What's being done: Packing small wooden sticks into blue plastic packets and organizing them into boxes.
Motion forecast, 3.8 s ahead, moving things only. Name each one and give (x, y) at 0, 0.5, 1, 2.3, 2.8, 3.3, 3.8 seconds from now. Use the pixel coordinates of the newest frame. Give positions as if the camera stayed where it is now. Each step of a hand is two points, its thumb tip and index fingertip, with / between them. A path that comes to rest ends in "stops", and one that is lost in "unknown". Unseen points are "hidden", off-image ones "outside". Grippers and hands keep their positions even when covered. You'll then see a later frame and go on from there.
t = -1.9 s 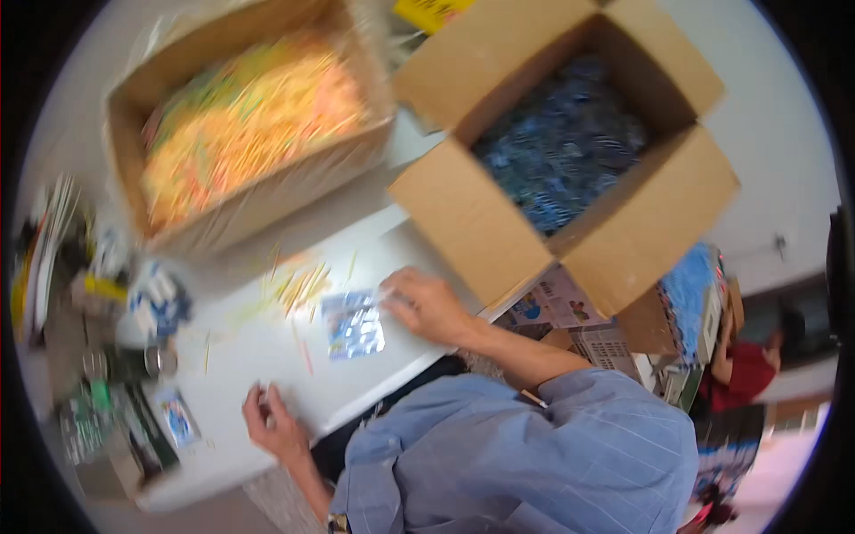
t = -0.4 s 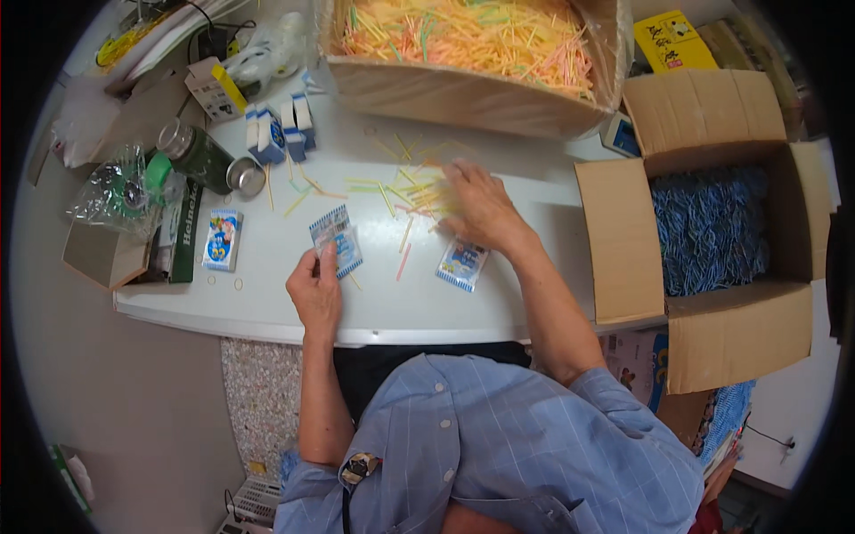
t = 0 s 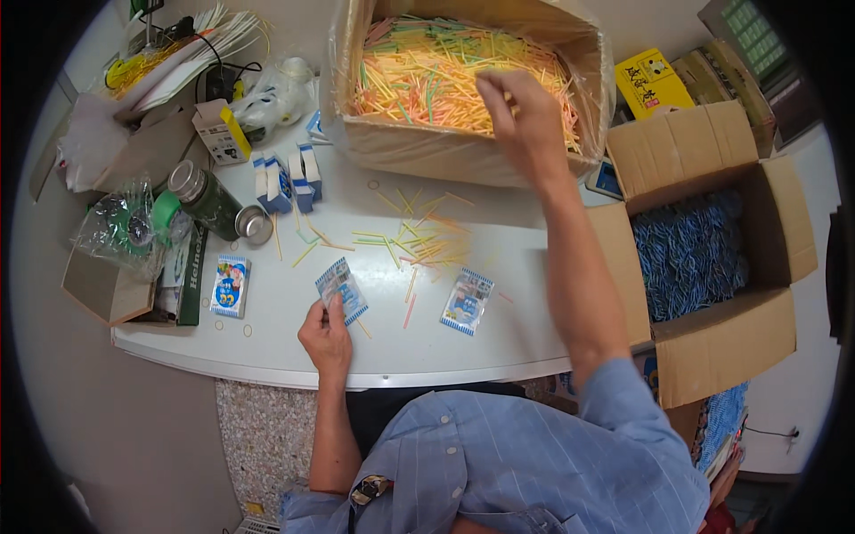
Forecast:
blue and clear plastic packet: (342, 291) (342, 299) (343, 301) (280, 285) (306, 282) (356, 308) (360, 318)
bunch of yellow sticks: hidden hidden (403, 22) (368, 256) (378, 257) (374, 248) (382, 251)
left hand: (336, 297)/(338, 296) (337, 308)/(337, 307) (337, 310)/(338, 310) (277, 287)/(283, 280) (303, 278)/(311, 273) (352, 305)/(360, 302) (352, 311)/(359, 312)
right hand: (484, 88)/(482, 75) (424, 38)/(421, 32) (418, 33)/(422, 32) (361, 265)/(355, 268) (373, 254)/(365, 260) (379, 227)/(365, 238) (387, 231)/(373, 243)

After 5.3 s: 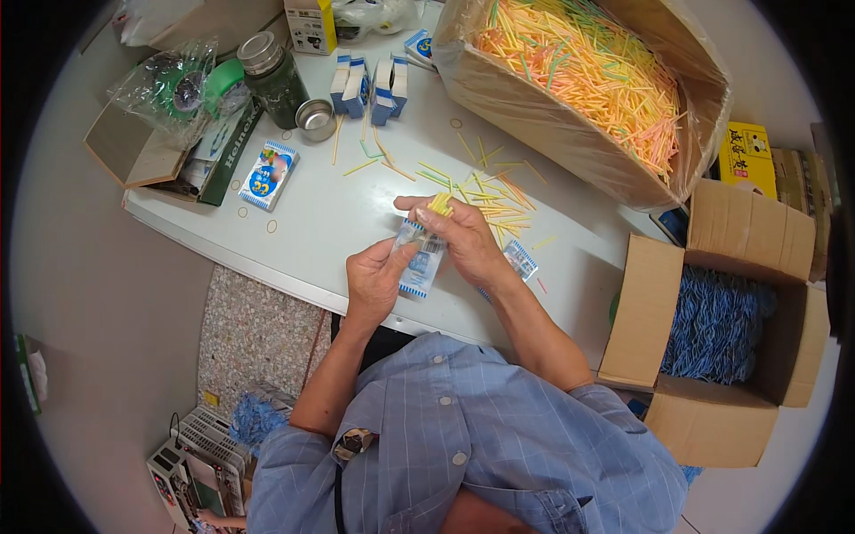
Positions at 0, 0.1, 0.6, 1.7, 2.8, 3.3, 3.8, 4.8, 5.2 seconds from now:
blue and clear plastic packet: (418, 260) (417, 261) (411, 253) (329, 214) stops
blue and clear plastic packet: (518, 262) (518, 262) (518, 262) (518, 262) (529, 266) (536, 238) (505, 132) (535, 175) (494, 210)
blue and clear plastic packet: hidden hidden hidden hidden hidden hidden hidden (518, 147) (509, 210)
bunch of yellow sticks: (436, 211) (431, 213) (413, 235) (323, 218) stops
bunch of orange sticks: hidden hidden hidden hidden hidden hidden (631, 27) (486, 247) (565, 240)
left hand: (412, 247)/(417, 239) (413, 247)/(418, 239) (408, 244)/(412, 233) (490, 263)/(469, 240) (499, 257)/(498, 258) (499, 251)/(504, 257) (441, 175)/(451, 175) (479, 170)/(484, 177) (433, 189)/(443, 188)
right hand: (427, 212)/(411, 208) (420, 216)/(402, 213) (422, 229)/(405, 207) (538, 269)/(550, 261) (571, 24)/(570, 20) (560, 29)/(556, 17) (627, 24)/(619, 30) (476, 235)/(465, 249) (563, 236)/(558, 232)

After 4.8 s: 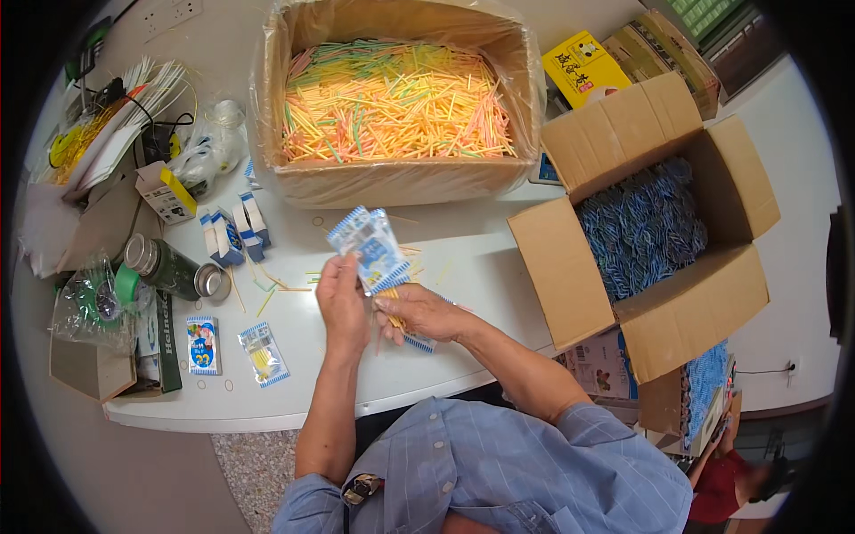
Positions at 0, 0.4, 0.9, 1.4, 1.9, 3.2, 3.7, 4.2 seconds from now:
blue and clear plastic packet: (370, 250) (345, 291) (372, 320) (342, 311) (395, 327) (391, 333) (394, 340) (407, 344)
blue and clear plastic packet: (350, 232) (376, 284) (371, 314) stops
bunch of orange sticks: (393, 310) (461, 257) (464, 263) (446, 258) (428, 266) (431, 281) (436, 276) (426, 280)
left hand: (349, 255)/(356, 258) (323, 292)/(332, 285) (368, 323)/(363, 326) (334, 309)/(339, 311) (386, 322)/(392, 322) (385, 330)/(388, 332) (384, 332)/(391, 329) (397, 339)/(403, 337)
right hand: (379, 306)/(378, 321) (456, 256)/(452, 255) (465, 251)/(457, 253) (453, 244)/(442, 246) (440, 249)/(427, 250) (438, 262)/(423, 264) (443, 259)/(431, 258) (435, 265)/(420, 264)

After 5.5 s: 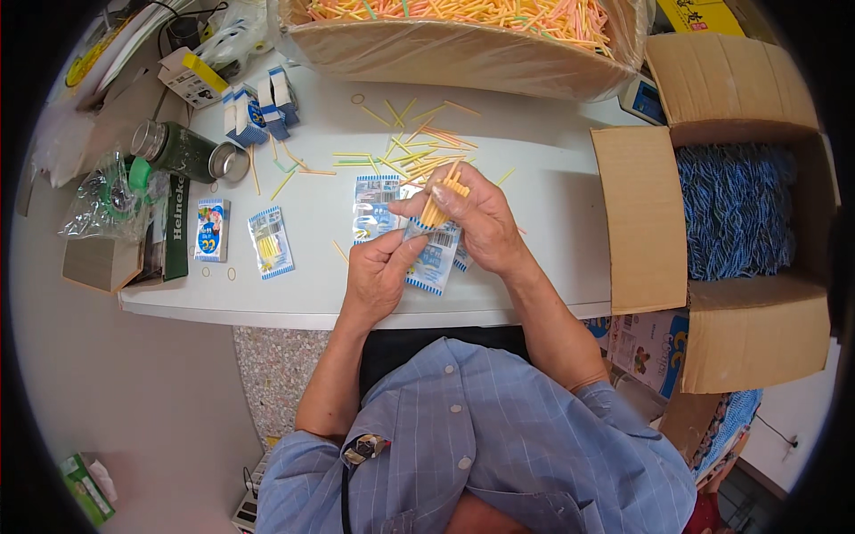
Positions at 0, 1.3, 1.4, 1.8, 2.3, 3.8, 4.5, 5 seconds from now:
blue and clear plastic packet: (432, 255) (415, 244) (415, 242) (404, 234) (391, 247) (277, 240) stops
blue and clear plastic packet: (375, 207) (375, 207) (375, 207) (375, 207) (375, 207) (384, 213) (363, 194) (363, 187)
bunch of orange sticks: (442, 200) (416, 232) (416, 231) (406, 235) (391, 250) (275, 246) stops
left hand: (421, 242)/(429, 241) (407, 231)/(408, 213) (407, 229)/(409, 213) (407, 237)/(393, 205) (408, 251)/(387, 215) (377, 217)/(360, 217) (357, 199)/(355, 196) (357, 198)/(357, 195)
right hand: (443, 187)/(427, 189) (425, 191)/(403, 175) (438, 192)/(417, 170) (425, 227)/(421, 202) (424, 237)/(421, 223) (452, 213)/(451, 204) outside outside

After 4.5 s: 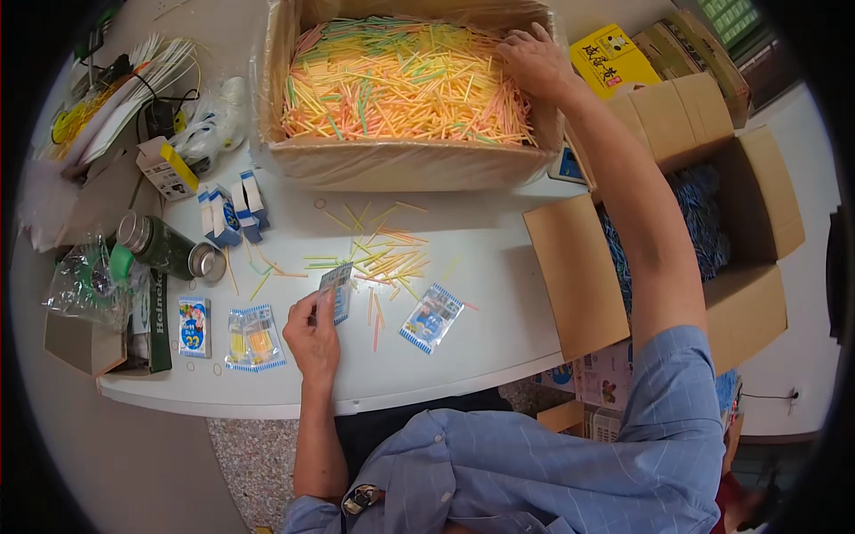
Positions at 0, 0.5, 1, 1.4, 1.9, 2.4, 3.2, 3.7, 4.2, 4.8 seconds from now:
blue and clear plastic packet: (335, 294) (336, 290) (315, 287) (311, 291) (329, 291) (363, 315) (385, 322) (383, 327) (377, 319) (368, 303)
bunch of orange sticks: hidden hidden (502, 22) (491, 34) (452, 99) (405, 247) (406, 260) (390, 280) (384, 274) (365, 280)
left hand: (328, 298)/(325, 294) (329, 297)/(327, 294) (307, 293)/(312, 289) (302, 292)/(309, 285) (320, 286)/(323, 273) (360, 302)/(365, 304) (375, 317)/(380, 312) (371, 314)/(379, 313) (368, 307)/(375, 307) (363, 293)/(364, 284)
right hand: (517, 60)/(504, 48) (502, 55)/(491, 47) (498, 21)/(498, 27) (480, 33)/(484, 36) (449, 61)/(429, 81) (410, 215)/(393, 229) (417, 228)/(393, 239) (390, 258)/(374, 268) (381, 254)/(363, 266) (370, 247)/(346, 267)

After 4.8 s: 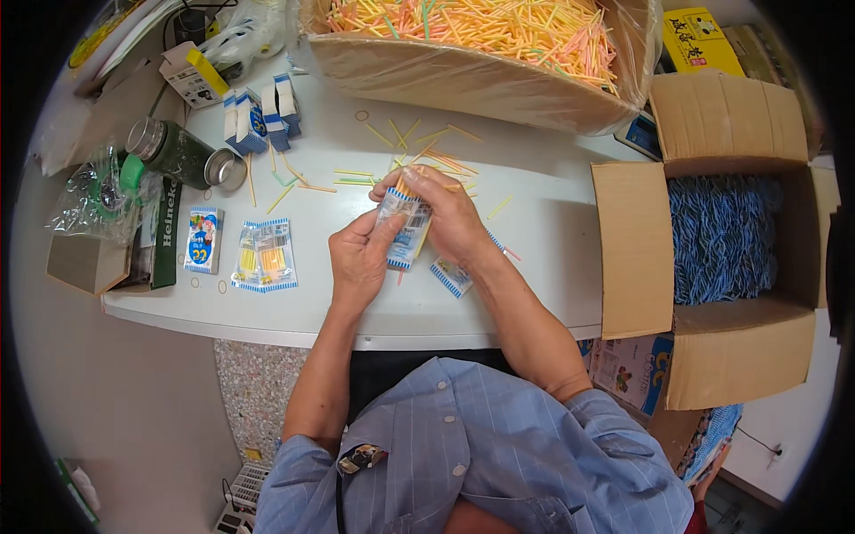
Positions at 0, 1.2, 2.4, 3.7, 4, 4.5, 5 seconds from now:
blue and clear plastic packet: (402, 228) (376, 221) (283, 253) stops
blue and clear plastic packet: (456, 274) (456, 274) (456, 274) (483, 234) (470, 228) (436, 215) (445, 228)
bunch of orange sticks: (405, 200) (379, 226) (280, 258) stops
left hand: (398, 217)/(401, 208) (389, 223)/(371, 198) (283, 253)/(260, 239) (448, 246)/(450, 228) (442, 244)/(442, 234) (423, 229)/(426, 227) (431, 239)/(434, 233)
right hand: (415, 166)/(384, 185) (425, 169)/(435, 155) (461, 200)/(459, 191) (493, 228)/(493, 208) (480, 230)/(479, 228) (589, 30)/(616, 49) (575, 48)/(591, 55)

